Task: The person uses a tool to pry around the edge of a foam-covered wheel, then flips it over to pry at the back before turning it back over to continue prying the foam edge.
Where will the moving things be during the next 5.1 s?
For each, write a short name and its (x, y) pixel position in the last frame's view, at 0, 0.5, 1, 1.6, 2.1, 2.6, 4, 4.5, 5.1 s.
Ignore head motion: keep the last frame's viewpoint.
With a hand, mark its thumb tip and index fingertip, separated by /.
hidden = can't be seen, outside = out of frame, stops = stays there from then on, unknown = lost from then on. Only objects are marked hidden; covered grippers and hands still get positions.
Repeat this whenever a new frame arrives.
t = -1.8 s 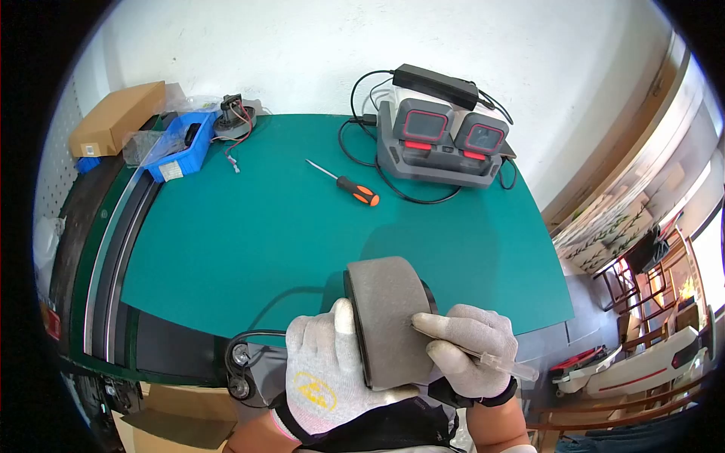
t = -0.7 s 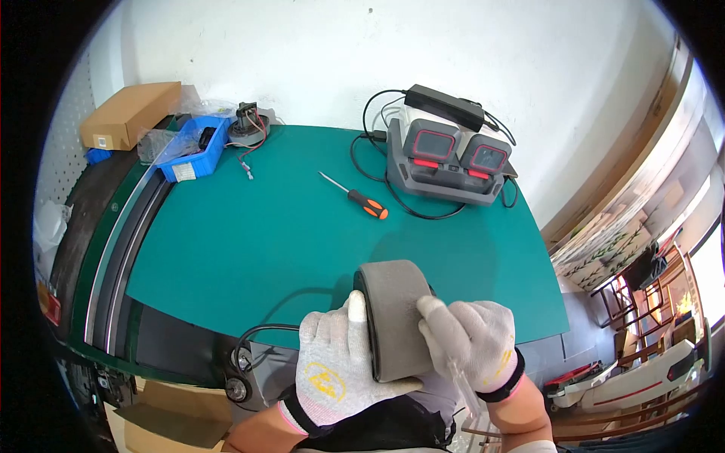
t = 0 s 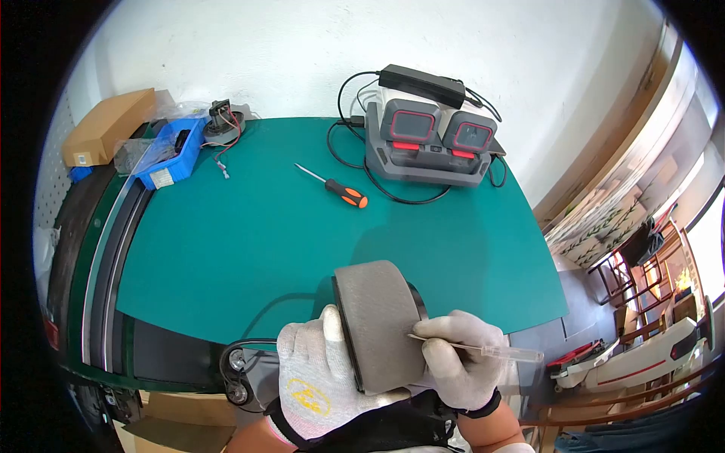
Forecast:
small clear-handled screwdriver: (480, 350) (475, 388) (438, 393) (442, 389) (441, 388) (440, 389) (429, 407) stops
left hand: (402, 398)/(332, 308) (403, 398)/(332, 310) (408, 390)/(333, 309) (402, 394)/(330, 308) (406, 395)/(329, 308) (404, 398)/(329, 309) (401, 392)/(327, 298) (402, 393)/(328, 301) (394, 385)/(327, 299)
right hand: (418, 342)/(412, 331) (432, 335)/(442, 323) (402, 364)/(407, 352) (404, 357)/(409, 347) (404, 355)/(410, 345) (403, 358)/(409, 348) (399, 376)/(403, 366) (398, 384)/(403, 373) (398, 378)/(402, 366)

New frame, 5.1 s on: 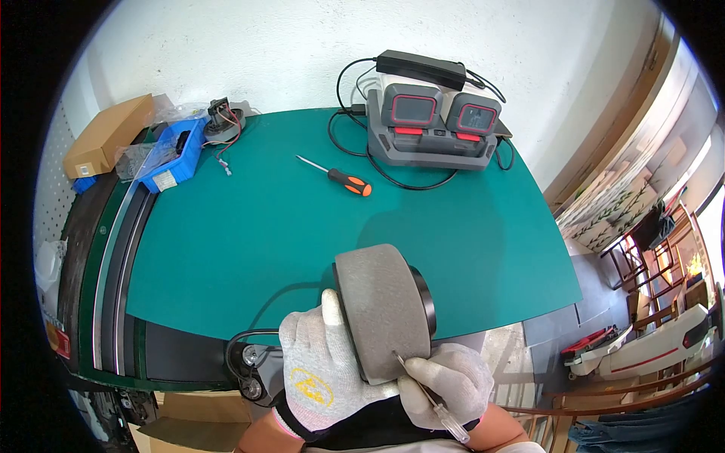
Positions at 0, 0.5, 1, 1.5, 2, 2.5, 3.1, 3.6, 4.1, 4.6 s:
gray foam-covered wheel: (384, 313) (384, 308) (385, 306) (385, 305) (389, 309) (382, 306) (379, 300) stops
small clear-handled screwdriver: (434, 403) (435, 401) (431, 403) (420, 409) (432, 401) (447, 387) (439, 382) stops
left hand: (402, 378)/(328, 291) (395, 387)/(376, 349) (392, 380)/(385, 346) (390, 371)/(388, 347) (410, 383)/(358, 334) (390, 371)/(389, 349) (414, 371)/(328, 287) stops
right hand: (403, 372)/(406, 360) (401, 371)/(406, 360) (397, 375)/(398, 353) (392, 381)/(396, 362) (400, 377)/(405, 357) (417, 377)/(427, 359) (415, 365)/(420, 356) (418, 369)/(422, 363) (411, 365)/(418, 358) (411, 368)/(418, 361)

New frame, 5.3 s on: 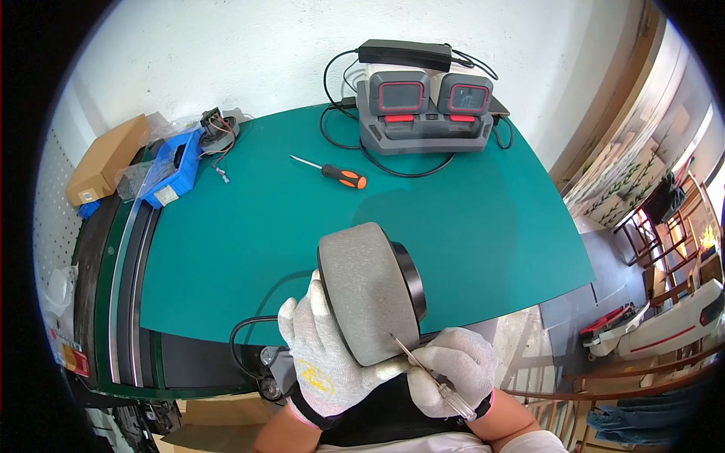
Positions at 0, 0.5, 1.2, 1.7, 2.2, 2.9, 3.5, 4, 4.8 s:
small clear-handled screwdriver: (435, 381) (447, 373) (452, 360) (453, 361) (451, 360) (453, 360) (453, 363) stops
right hand: (410, 364)/(414, 357) (419, 357)/(421, 350) (422, 355)/(419, 346) (425, 356)/(422, 347) (423, 353)/(420, 346) (423, 355)/(421, 346) stops

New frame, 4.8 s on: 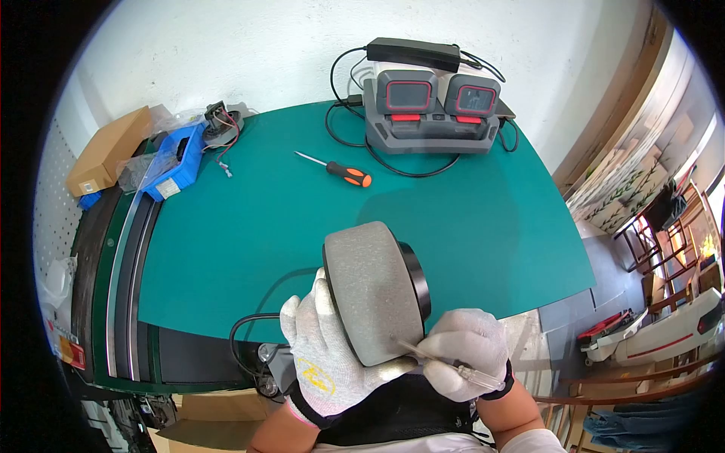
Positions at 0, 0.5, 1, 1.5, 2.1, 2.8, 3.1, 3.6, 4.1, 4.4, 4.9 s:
small clear-handled screwdriver: (453, 366) (453, 371) (451, 372) (442, 376) (441, 380) (438, 381) (436, 381) (437, 379) stops
left hand: (417, 368)/(324, 280) (418, 372)/(323, 283) (417, 367)/(320, 281) (411, 365)/(320, 274) (409, 353)/(319, 275) stops
right hand: (423, 360)/(421, 352) (422, 360)/(421, 354) (424, 359)/(423, 354) (417, 368)/(416, 363) (416, 365)/(416, 359) (413, 368)/(412, 359) (411, 367)/(411, 361) (412, 366)/(412, 359) stops

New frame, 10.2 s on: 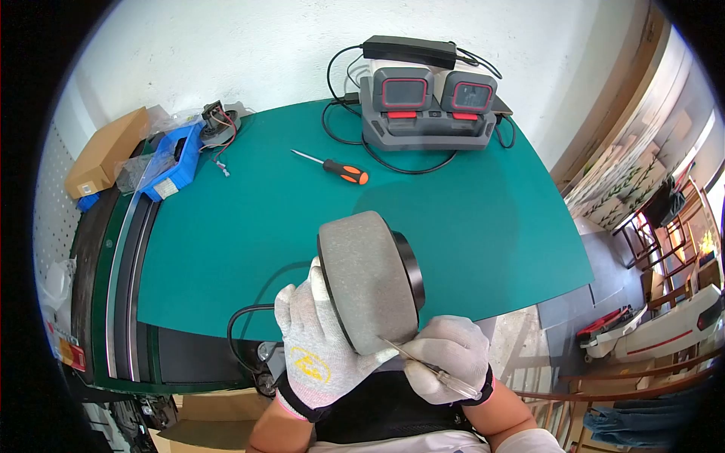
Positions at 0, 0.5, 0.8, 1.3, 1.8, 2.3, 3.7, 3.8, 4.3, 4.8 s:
gray foam-covered wheel: (369, 283) (369, 281) (368, 281) (369, 279) (369, 279) (369, 280) (365, 271) stops
small clear-handled screwdriver: (433, 370) (440, 369) (445, 368) (441, 364) (448, 359) (438, 366) (417, 353) stops
left hand: (404, 348)/(317, 269) (405, 346)/(317, 266) (406, 345)/(316, 265) (406, 345)/(320, 262) (404, 346)/(318, 264) (405, 343)/(320, 264) (405, 343)/(313, 253) stops
right hand: (406, 356)/(405, 351) (413, 356)/(411, 350) (419, 353)/(418, 347) (414, 352)/(415, 345) (419, 349)/(419, 344) (413, 351)/(412, 344) (396, 330)/(401, 327) (400, 335)/(400, 333) (394, 331)/(396, 323) (401, 331)/(402, 334)

